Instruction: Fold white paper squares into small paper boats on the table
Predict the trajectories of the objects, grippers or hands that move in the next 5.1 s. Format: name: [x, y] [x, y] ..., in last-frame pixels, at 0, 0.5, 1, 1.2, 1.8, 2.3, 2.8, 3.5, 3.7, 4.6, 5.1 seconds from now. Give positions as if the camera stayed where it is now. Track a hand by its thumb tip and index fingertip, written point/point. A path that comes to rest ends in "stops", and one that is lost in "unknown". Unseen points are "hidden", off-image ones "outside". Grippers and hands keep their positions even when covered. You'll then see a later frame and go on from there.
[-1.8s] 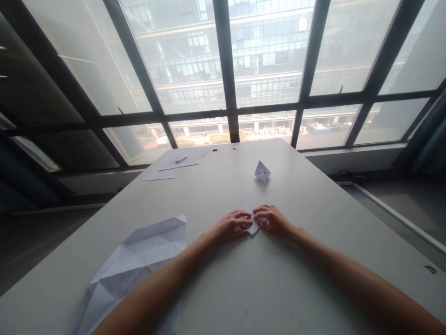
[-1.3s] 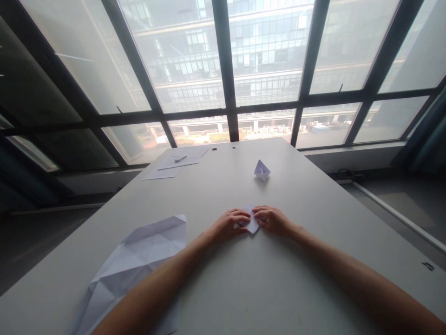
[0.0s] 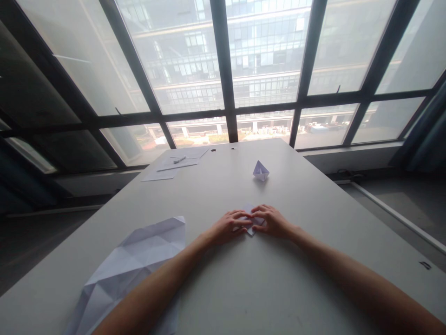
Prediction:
left hand: [247, 231]/[254, 225] [245, 225]/[252, 217] [245, 226]/[250, 214] [246, 227]/[251, 215] [246, 228]/[250, 217] [245, 226]/[249, 220] [243, 221]/[245, 222] [242, 221]/[245, 217] [242, 222]/[243, 222] [248, 233]/[251, 225] [247, 227]/[250, 225]
right hand: [254, 228]/[249, 219] [255, 225]/[250, 221] [255, 224]/[248, 218] [256, 223]/[248, 217] [256, 224]/[247, 217] [256, 223]/[248, 218] [256, 221]/[249, 218] stops

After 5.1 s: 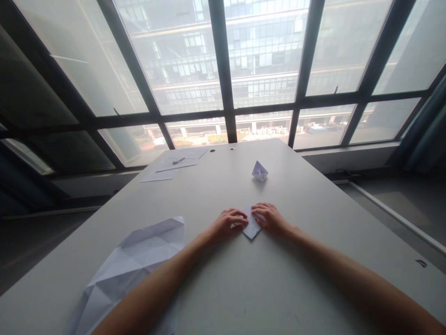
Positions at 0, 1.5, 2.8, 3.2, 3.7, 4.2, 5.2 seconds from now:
left hand: [246, 227]/[249, 225] [246, 234]/[246, 224] [245, 227]/[245, 224] [242, 221]/[246, 215] [238, 216]/[244, 208] [239, 219]/[247, 214] [242, 221]/[248, 219]
right hand: [256, 218]/[250, 216] [259, 217]/[255, 222] [259, 224]/[257, 224] [259, 217]/[258, 218] [261, 212]/[255, 211] [260, 215]/[254, 216] [259, 219]/[253, 219]

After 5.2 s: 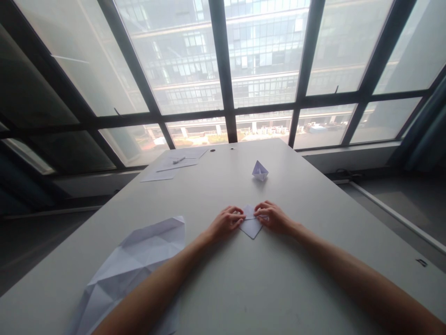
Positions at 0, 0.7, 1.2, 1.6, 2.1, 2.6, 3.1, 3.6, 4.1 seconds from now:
left hand: [243, 220]/[248, 218] [242, 220]/[247, 215] [246, 228]/[248, 215] [246, 229]/[248, 219] unknown
right hand: [259, 218]/[253, 218] [255, 224]/[249, 223] [263, 223]/[252, 225] [260, 222]/[250, 222] [255, 229]/[250, 224] [257, 215]/[254, 216] [261, 213]/[255, 210] [261, 205]/[257, 207] [259, 213]/[251, 208]

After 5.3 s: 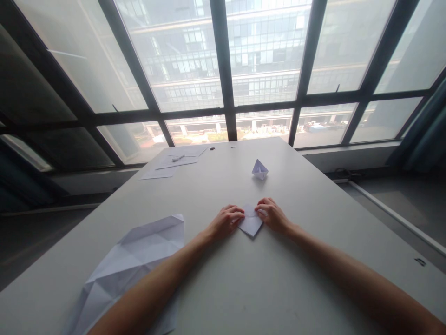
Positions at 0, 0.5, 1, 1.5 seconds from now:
left hand: [242, 219]/[247, 219] [247, 230]/[249, 218] [238, 213]/[243, 200] [240, 218]/[250, 213]

